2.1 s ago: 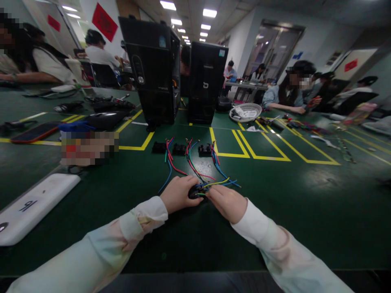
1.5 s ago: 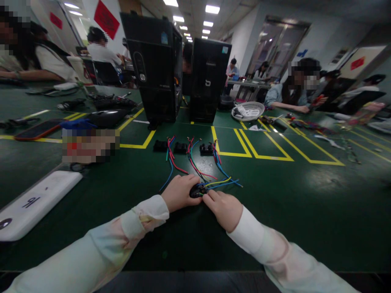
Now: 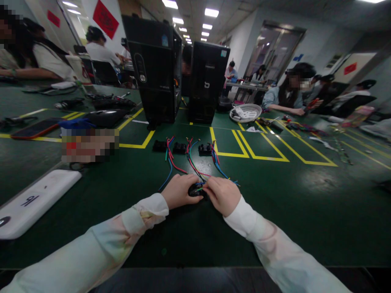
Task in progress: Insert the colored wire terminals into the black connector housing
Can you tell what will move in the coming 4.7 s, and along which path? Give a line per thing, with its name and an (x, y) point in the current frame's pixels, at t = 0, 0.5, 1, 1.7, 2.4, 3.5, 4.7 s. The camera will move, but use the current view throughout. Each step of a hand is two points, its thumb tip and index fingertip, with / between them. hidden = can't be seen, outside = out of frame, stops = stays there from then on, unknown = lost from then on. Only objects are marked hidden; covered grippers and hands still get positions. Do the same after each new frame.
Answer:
right hand: (206, 188)/(207, 189) (206, 190)/(208, 192) (207, 195)/(209, 197) (204, 189)/(206, 193) (206, 198)/(209, 200) (206, 193)/(206, 195) (207, 196)/(208, 198)

